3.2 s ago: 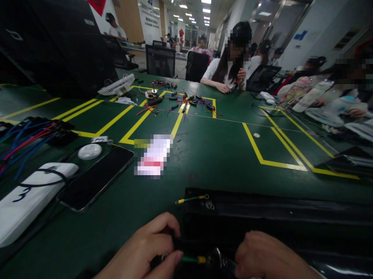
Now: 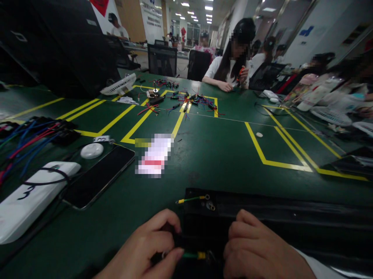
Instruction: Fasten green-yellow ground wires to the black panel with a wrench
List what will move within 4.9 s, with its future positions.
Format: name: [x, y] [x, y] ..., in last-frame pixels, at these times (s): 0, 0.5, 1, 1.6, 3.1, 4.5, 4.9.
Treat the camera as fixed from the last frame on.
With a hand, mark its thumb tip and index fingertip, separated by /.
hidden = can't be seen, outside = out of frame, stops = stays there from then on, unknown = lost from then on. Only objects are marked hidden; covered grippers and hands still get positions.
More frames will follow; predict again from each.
metal wrench: [219, 265] [229, 255] [219, 256] [224, 256] [220, 258] [219, 258] [214, 255]
right hand: [231, 278]/outside [241, 277]/[233, 273] [209, 264]/[213, 255] [234, 276]/[233, 275] [213, 272]/[215, 268] [208, 258]/[212, 255] [211, 258]/[219, 269]

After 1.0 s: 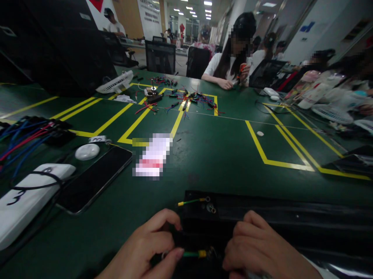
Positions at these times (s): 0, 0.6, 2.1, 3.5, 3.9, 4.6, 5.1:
right hand: [210, 273]/[214, 262] outside outside/[217, 276] [209, 267]/[213, 262] [212, 268]/[221, 278] unknown

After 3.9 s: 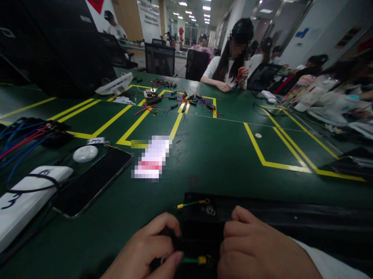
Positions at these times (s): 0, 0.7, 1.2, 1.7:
metal wrench: [216, 267] [217, 267] [218, 267] [226, 267]

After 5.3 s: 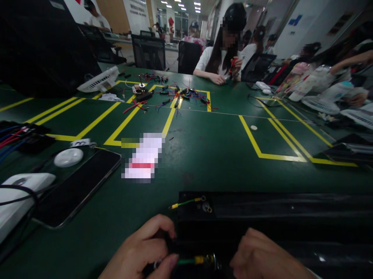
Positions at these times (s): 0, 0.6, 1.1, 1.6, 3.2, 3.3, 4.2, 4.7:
metal wrench: [224, 267] [219, 271] [225, 269] hidden [230, 268] [230, 268] [231, 272] [222, 270]

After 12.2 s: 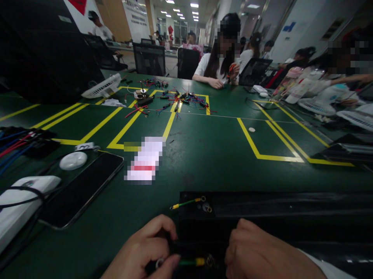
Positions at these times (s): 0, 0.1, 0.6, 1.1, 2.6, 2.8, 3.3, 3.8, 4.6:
metal wrench: [221, 270] [220, 270] [229, 266] hidden [220, 269] [218, 269] [229, 263] [222, 268] [226, 261]
right hand: [217, 269]/outside [210, 265]/[228, 278] [219, 271]/outside unknown

